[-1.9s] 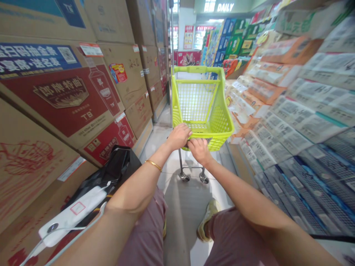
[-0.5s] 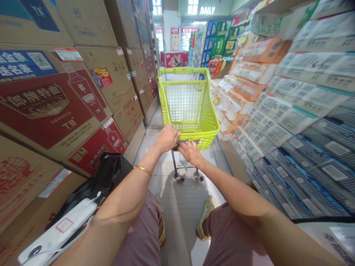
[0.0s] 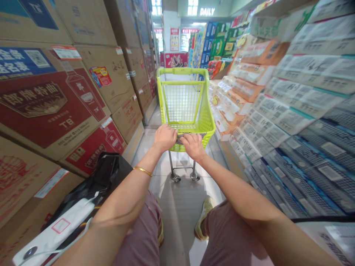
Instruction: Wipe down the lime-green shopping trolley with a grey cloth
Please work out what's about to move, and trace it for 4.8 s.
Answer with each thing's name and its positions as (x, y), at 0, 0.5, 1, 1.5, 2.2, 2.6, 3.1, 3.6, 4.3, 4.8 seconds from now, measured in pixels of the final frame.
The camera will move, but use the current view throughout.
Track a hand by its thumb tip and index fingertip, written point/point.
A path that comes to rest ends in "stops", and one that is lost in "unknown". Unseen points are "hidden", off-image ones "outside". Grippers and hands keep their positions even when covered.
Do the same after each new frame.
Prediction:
grey cloth: (186, 137) (187, 144) (190, 131) (187, 144) (185, 144) (181, 138) (182, 144) (184, 135) (183, 137) (183, 142)
left hand: (178, 131)/(174, 135) (181, 134)/(179, 137) (180, 134)/(178, 138) (178, 133)/(177, 137) (177, 132)/(175, 138) (168, 131)/(166, 137) (175, 135)/(175, 138) stops
right hand: (182, 141)/(179, 139) (181, 152)/(180, 152) (186, 137)/(183, 135) (182, 151)/(181, 151) (180, 150)/(180, 150) (178, 143)/(176, 141) (176, 151)/(176, 152) (180, 138)/(179, 136) (181, 141)/(178, 140) (179, 149)/(178, 149)

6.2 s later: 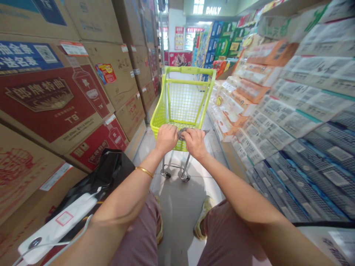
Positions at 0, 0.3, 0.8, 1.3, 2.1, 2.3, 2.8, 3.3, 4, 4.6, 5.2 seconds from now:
lime-green shopping trolley: (183, 113) (183, 113) (183, 113) (183, 113) (182, 113) (182, 113) (181, 113) (181, 113) (181, 113) (185, 115) (198, 114)
grey cloth: (186, 132) (187, 135) (188, 136) (187, 143) (188, 141) (189, 131) (188, 129) (192, 129) (196, 129) (186, 133) (180, 134)
left hand: (177, 131)/(176, 134) (181, 133)/(180, 136) (180, 132)/(180, 136) (180, 132)/(179, 135) (180, 131)/(178, 135) (179, 132)/(179, 136) (180, 132)/(179, 137) (181, 131)/(180, 136) (181, 131)/(178, 137) (174, 131)/(170, 136) (175, 130)/(173, 135)
right hand: (183, 136)/(180, 135) (183, 142)/(182, 141) (186, 140)/(183, 137) (182, 149)/(181, 149) (183, 147)/(181, 146) (186, 139)/(183, 136) (185, 137)/(183, 131) (189, 136)/(187, 132) (193, 135)/(191, 131) (183, 139)/(183, 136) (178, 140)/(176, 136)

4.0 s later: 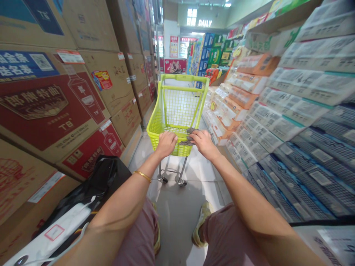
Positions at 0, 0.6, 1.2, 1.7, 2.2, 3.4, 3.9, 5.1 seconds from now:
lime-green shopping trolley: (177, 119) (181, 121) (193, 121) (200, 123) (206, 125) stops
grey cloth: (192, 134) (183, 138) (176, 140) (176, 139) (177, 149) (180, 148) (181, 144) (183, 155)
left hand: (177, 137)/(175, 142) (171, 137)/(166, 142) (172, 136)/(170, 141) (173, 137)/(171, 144) (174, 136)/(170, 143) (174, 137)/(176, 140) stops
right hand: (190, 140)/(188, 136) (180, 144)/(179, 142) (175, 146)/(173, 142) (175, 147)/(172, 145) (172, 158)/(170, 156) (175, 156)/(173, 154) (177, 149)/(173, 145) (179, 161)/(178, 159)

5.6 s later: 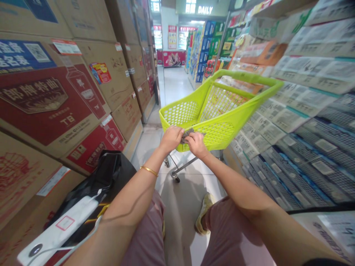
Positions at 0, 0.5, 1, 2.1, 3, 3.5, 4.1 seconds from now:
grey cloth: (189, 134) (189, 141) (187, 136) (201, 123) (192, 128) (184, 129) (179, 129)
left hand: (184, 130)/(182, 137) (183, 128)/(181, 135) (183, 128)/(180, 135) (181, 128)/(178, 137) (180, 130)/(178, 137) (171, 129)/(170, 137) (170, 128)/(170, 134)
right hand: (185, 140)/(183, 139) (186, 145)/(184, 144) (185, 141)/(182, 140) (200, 125)/(198, 121) (190, 129)/(190, 127) (182, 130)/(182, 128) (177, 131)/(177, 127)

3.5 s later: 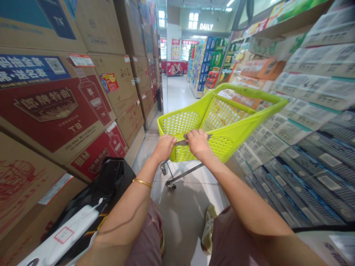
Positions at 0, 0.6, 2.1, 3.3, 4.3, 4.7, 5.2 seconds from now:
lime-green shopping trolley: (211, 126) (214, 128) (210, 127) (211, 125) (216, 128) (223, 133) (227, 135)
grey cloth: (189, 139) (184, 138) (183, 137) (189, 136) (178, 138) (180, 135) (178, 151)
left hand: (177, 139)/(174, 146) (175, 137)/(175, 143) (178, 135)/(177, 143) (178, 135)/(176, 143) (172, 134)/(170, 142) (169, 135)/(168, 142) (171, 137)/(173, 140)
right hand: (186, 140)/(187, 138) (182, 141)/(182, 136) (182, 139)/(180, 137) (189, 137)/(188, 134) (176, 139)/(175, 137) (173, 144)/(170, 140) (171, 158)/(171, 158)

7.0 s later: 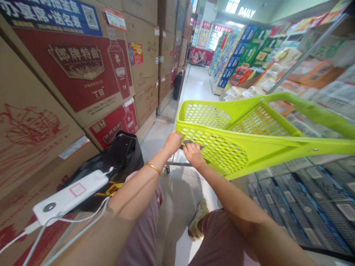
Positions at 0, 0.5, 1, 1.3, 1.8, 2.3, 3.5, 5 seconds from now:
lime-green shopping trolley: (245, 137) (246, 137) (248, 136) (251, 135) (252, 136) (253, 136) (254, 137) (250, 136)
grey cloth: (190, 144) (191, 131) (190, 143) (198, 127) (193, 141) (195, 135) (197, 144) (203, 146)
left hand: (182, 139)/(183, 143) (179, 142)/(182, 144) (180, 142)/(183, 144) (180, 143)/(183, 143) (184, 141)/(183, 144) (185, 141)/(183, 143) (188, 141)/(184, 144) (193, 141)/(193, 142)
right hand: (185, 150)/(184, 149) (192, 132)/(189, 130) (186, 148)/(185, 147) (197, 131)/(195, 127) (187, 148)/(185, 147) (192, 143)/(189, 140) (191, 149)/(190, 149) (196, 152)/(195, 151)

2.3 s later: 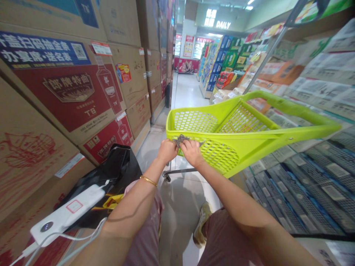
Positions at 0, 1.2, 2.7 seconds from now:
grey cloth: (184, 140) (188, 147) (194, 148)
left hand: (176, 147)/(175, 149) (178, 146)/(176, 149) (184, 145)/(184, 146)
right hand: (182, 148)/(180, 145) (183, 153)/(182, 153) (188, 155)/(187, 154)

